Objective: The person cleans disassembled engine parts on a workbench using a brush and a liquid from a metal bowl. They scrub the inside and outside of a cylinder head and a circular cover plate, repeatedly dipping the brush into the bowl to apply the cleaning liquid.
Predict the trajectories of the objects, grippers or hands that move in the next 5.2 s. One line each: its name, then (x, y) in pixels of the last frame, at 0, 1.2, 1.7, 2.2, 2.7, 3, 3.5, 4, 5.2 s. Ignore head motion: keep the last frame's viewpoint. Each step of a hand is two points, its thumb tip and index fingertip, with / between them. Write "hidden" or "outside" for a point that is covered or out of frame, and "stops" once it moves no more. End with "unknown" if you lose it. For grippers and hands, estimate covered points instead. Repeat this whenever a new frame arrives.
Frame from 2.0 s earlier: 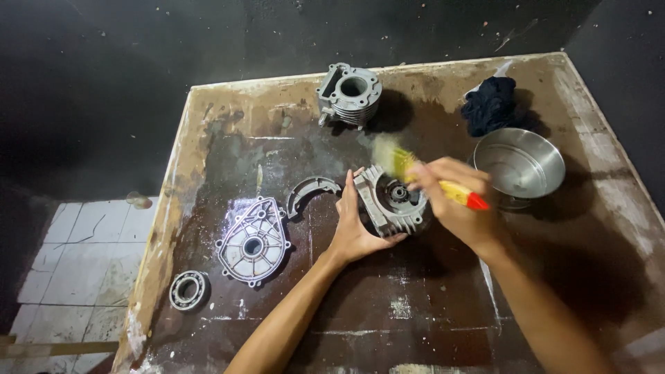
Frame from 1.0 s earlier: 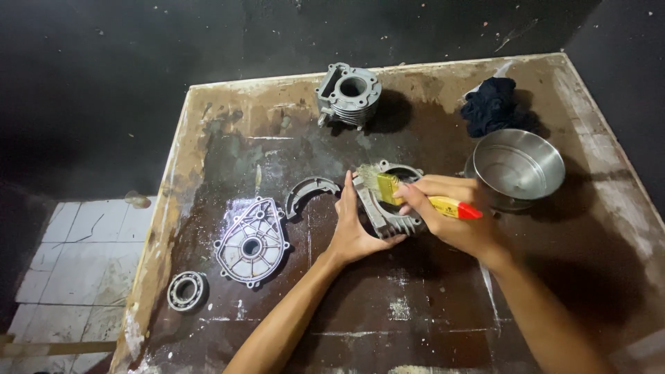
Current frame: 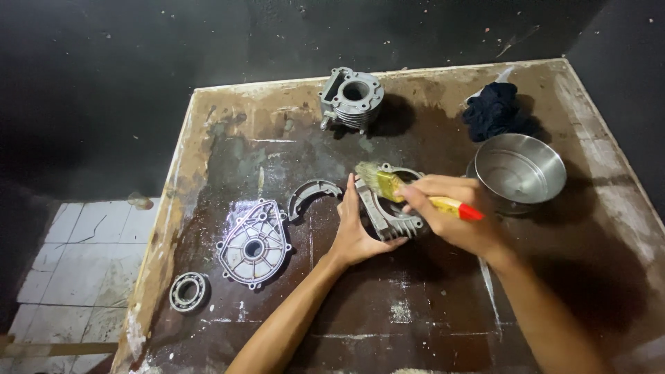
yellow paintbrush with red tip: (419, 195) (450, 203) (451, 203) (471, 196) (473, 183) (433, 206) (427, 192) (423, 205) (430, 196)
right hand: (406, 190)/(406, 195) (435, 183)/(428, 194) (437, 182)/(430, 198) (458, 175)/(449, 189) (454, 163)/(455, 176) (418, 200)/(423, 204) (414, 185)/(417, 195) (409, 203)/(409, 207) (418, 188)/(414, 198)

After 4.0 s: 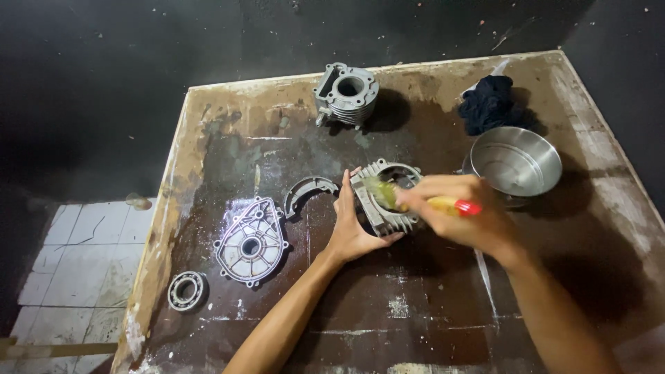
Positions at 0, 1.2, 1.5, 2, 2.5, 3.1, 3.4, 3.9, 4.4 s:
yellow paintbrush with red tip: (420, 201) (426, 191) (424, 185) (419, 205) (443, 180) (439, 181) (428, 194) (437, 181) (419, 200)
right hand: (405, 199)/(405, 203) (414, 184)/(410, 194) (414, 175)/(416, 186) (403, 206)/(401, 212) (428, 161)/(423, 169) (426, 164)/(416, 172) (413, 184)/(405, 193) (425, 163)/(418, 174) (402, 189)/(406, 198)

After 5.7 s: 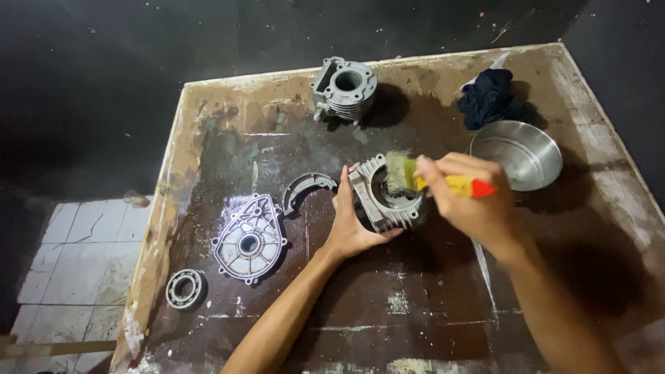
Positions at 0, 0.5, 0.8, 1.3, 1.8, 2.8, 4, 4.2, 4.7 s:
yellow paintbrush with red tip: (439, 181) (422, 194) (430, 192) (442, 173) (433, 183) (452, 167) (431, 180) (447, 166) (435, 180)
right hand: (425, 162)/(429, 179) (404, 187)/(401, 192) (410, 181)/(409, 192) (428, 154)/(421, 164) (420, 166)/(421, 180) (443, 144)/(431, 160) (422, 166)/(409, 176) (440, 146)/(427, 161) (424, 164)/(413, 175)

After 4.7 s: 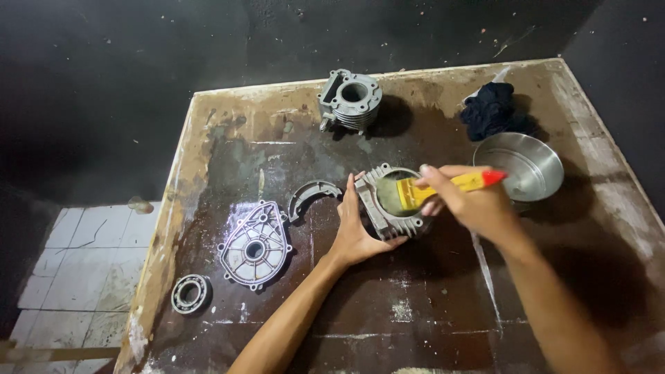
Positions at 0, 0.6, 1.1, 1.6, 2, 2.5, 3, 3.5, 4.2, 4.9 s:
yellow paintbrush with red tip: (439, 188) (435, 189) (447, 179) (434, 186) (440, 189) (439, 184) (425, 191) (548, 139) (541, 138) (436, 181)
left hand: (402, 243)/(347, 176) (402, 242)/(347, 176) (402, 241)/(346, 176) (400, 242)/(345, 177) (401, 241)/(347, 177) (403, 242)/(349, 175) (400, 242)/(345, 176) (394, 238)/(337, 175) (392, 236)/(333, 172) (403, 237)/(348, 169)
right hand: (429, 173)/(418, 183) (421, 174)/(413, 185) (438, 162)/(428, 176) (423, 171)/(414, 186) (428, 174)/(420, 189) (431, 169)/(422, 180) (410, 187)/(404, 191) (537, 116)/(529, 133) (544, 117)/(531, 133) (427, 166)/(416, 174)

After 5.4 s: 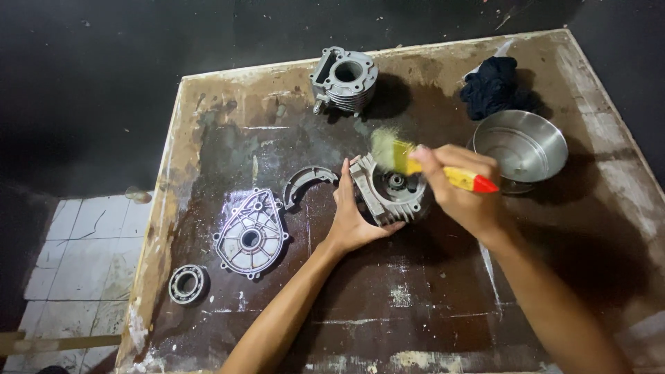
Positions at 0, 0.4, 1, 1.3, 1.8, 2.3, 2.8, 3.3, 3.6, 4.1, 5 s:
yellow paintbrush with red tip: (432, 166) (425, 172) (423, 183) (428, 176) (441, 173) (427, 177) (441, 173) (433, 173) (437, 170) (425, 185) (445, 161)
right hand: (427, 145)/(422, 150) (417, 157)/(417, 164) (417, 168)/(414, 170) (423, 158)/(418, 162) (416, 174)/(412, 175) (420, 161)/(415, 168) (414, 174)/(409, 177) (429, 154)/(421, 162) (427, 152)/(422, 160) (406, 183)/(404, 184) (439, 139)/(426, 150)

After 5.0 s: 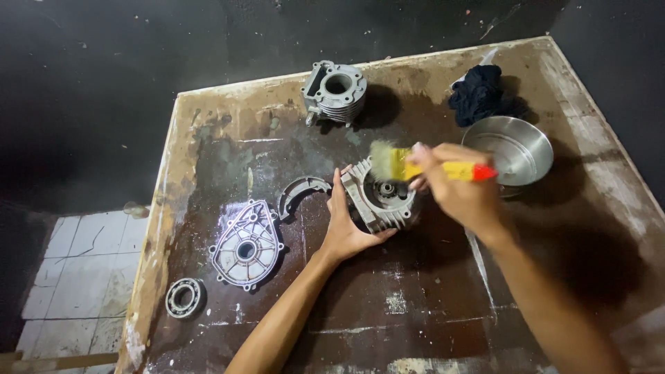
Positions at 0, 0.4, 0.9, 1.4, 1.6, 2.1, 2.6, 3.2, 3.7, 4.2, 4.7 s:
yellow paintbrush with red tip: (431, 167) (419, 183) (447, 169) (416, 190) (430, 175) (414, 195) (431, 173) (436, 174) (419, 181) (437, 175) (422, 193)
right hand: (424, 146)/(413, 157) (412, 162)/(408, 174) (426, 153)/(420, 169) (401, 179)/(401, 186) (415, 157)/(411, 168) (397, 190)/(396, 193) (420, 153)/(415, 164) (414, 164)/(409, 176) (404, 172)/(408, 186) (419, 161)/(415, 174) (409, 172)/(406, 184)

